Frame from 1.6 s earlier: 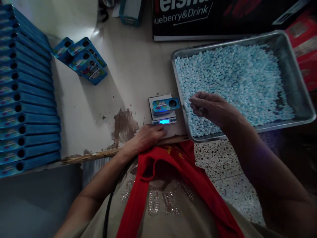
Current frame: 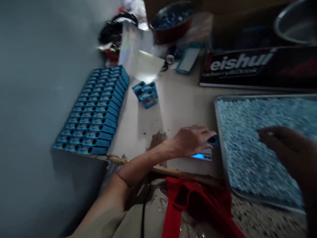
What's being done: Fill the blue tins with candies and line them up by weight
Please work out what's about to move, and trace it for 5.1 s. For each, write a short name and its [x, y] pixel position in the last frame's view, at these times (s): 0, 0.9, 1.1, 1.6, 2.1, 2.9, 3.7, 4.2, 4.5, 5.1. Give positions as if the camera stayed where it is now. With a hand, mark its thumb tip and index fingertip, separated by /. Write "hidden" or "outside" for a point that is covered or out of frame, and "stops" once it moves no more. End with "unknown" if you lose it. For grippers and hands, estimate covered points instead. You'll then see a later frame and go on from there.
blue candy tin: [212, 140] [110, 153] [108, 154] [108, 150] [107, 146] stops
blue candy tin: [149, 99] [149, 99] [149, 99] [147, 100] [193, 128] [208, 129] stops
handful of pale blue candies: hidden hidden hidden hidden hidden hidden [282, 132] [268, 129] [257, 127] [267, 130]
left hand: [208, 144]/[211, 131] [102, 156]/[110, 150] [102, 154]/[110, 148] [118, 144]/[121, 141] [141, 138]/[145, 135] [162, 133]/[173, 125] [165, 128]/[168, 125] [163, 133]/[166, 129] [162, 133]/[165, 130] [162, 134]/[166, 132]
right hand: [254, 131]/[255, 132] [184, 123]/[185, 123] [161, 108]/[157, 102] [149, 98]/[150, 98] [201, 131]/[199, 135] [243, 130]/[237, 125] [282, 118]/[285, 121] [268, 109]/[248, 122] [260, 108]/[252, 114] [257, 116]/[256, 117]

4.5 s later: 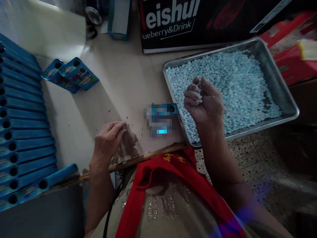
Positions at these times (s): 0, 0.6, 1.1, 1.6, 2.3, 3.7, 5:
blue candy tin: [164, 110] [164, 110] [164, 110] [164, 110] [164, 110] [165, 110] [68, 148]
handful of pale blue candies: [199, 95] [206, 95] [201, 108] [181, 104] [220, 97] hidden hidden
left hand: [123, 129]/[125, 124] [124, 130]/[127, 126] [127, 130]/[130, 125] [125, 130]/[127, 125] [126, 128]/[128, 122] [168, 118]/[164, 105] [80, 148]/[64, 136]
right hand: [198, 75]/[194, 82] [197, 84]/[197, 84] [188, 97]/[191, 102] [167, 113]/[166, 110] [216, 86]/[223, 93] [202, 97]/[202, 94] [189, 104]/[195, 99]

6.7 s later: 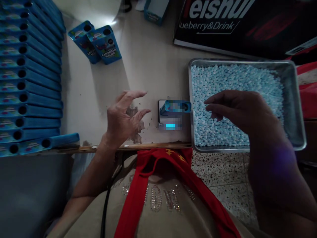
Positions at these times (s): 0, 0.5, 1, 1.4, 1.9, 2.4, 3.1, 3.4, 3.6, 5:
blue candy tin: [177, 107] [177, 107] [181, 97] [175, 97] [170, 100] [51, 133] [58, 139] [51, 131] stops
blue candy tin: [105, 45] [105, 45] [105, 45] [105, 45] [105, 45] [105, 45] [107, 55] [157, 87] [178, 104] [180, 104]
left hand: [151, 108]/[145, 94] [169, 116]/[174, 94] [175, 103]/[188, 101] [170, 104]/[183, 100] [162, 104]/[168, 93] [47, 135]/[56, 121] [70, 141]/[71, 133] [73, 146]/[50, 129] [92, 137]/[86, 120] [156, 118]/[155, 108]
right hand: [205, 108]/[203, 106] [214, 106]/[211, 104] [197, 97]/[188, 102] [188, 103]/[186, 100] [190, 100]/[185, 100] unknown

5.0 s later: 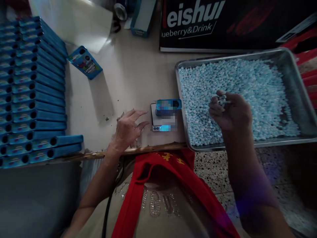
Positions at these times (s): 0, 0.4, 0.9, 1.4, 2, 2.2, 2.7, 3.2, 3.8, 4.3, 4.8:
handful of pale blue candies: [221, 100] [203, 102] [188, 95] [191, 94] hidden hidden hidden hidden hidden hidden hidden
left hand: [149, 122]/[148, 113] [149, 121]/[146, 111] [144, 120]/[142, 111] [142, 118]/[140, 109] [146, 115]/[145, 107] [139, 112]/[138, 105] [146, 113]/[144, 106] [145, 112]/[142, 105] [145, 114]/[142, 107] [142, 115]/[140, 107] [144, 113]/[142, 108]
right hand: [222, 97]/[219, 95] [190, 108]/[195, 106] [172, 105]/[176, 104] [174, 102]/[178, 101] [160, 107]/[163, 108] [156, 108]/[159, 109] [174, 103]/[177, 102] [204, 101]/[209, 100] [181, 100]/[181, 98] [173, 101]/[171, 102] [193, 81]/[195, 80]

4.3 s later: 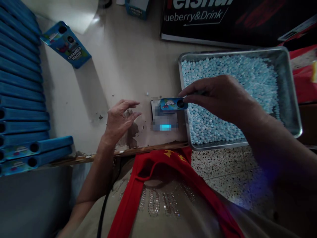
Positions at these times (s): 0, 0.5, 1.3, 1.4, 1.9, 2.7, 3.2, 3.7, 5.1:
blue candy tin: [173, 104] [173, 104] [173, 104] [173, 104] [172, 104] [172, 104] [174, 104] [172, 104] [57, 119]
left hand: [141, 113]/[139, 104] [144, 112]/[141, 105] [149, 116]/[147, 106] [153, 116]/[150, 104] [175, 114]/[171, 91] [168, 113]/[167, 89] [174, 113]/[177, 92] [163, 114]/[163, 92] [64, 121]/[57, 109]
right hand: [180, 100]/[177, 101] [203, 79]/[205, 78] [222, 95]/[227, 92] [222, 89]/[225, 89] [193, 74]/[185, 69] [217, 81]/[214, 73] [193, 105]/[196, 99] [183, 122]/[175, 109] [148, 100]/[144, 104]

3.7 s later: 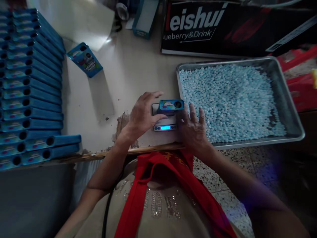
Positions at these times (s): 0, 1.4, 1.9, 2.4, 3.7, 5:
blue candy tin: [171, 106] [73, 117] [57, 137] [52, 126] stops
blue candy tin: [85, 60] [85, 60] [85, 60] [83, 63] [194, 94] [215, 90]
handful of pale blue candies: hidden hidden hidden hidden [243, 95] [254, 77]
left hand: [163, 115]/[163, 95] [78, 119]/[73, 109] [67, 140]/[74, 129] [93, 59]/[85, 58] [195, 104]/[187, 88] [208, 98]/[213, 85]
right hand: [182, 123]/[175, 112] [150, 104]/[147, 107] [173, 94]/[169, 94] [195, 99]/[196, 101] [247, 79]/[238, 91] outside/[253, 61]

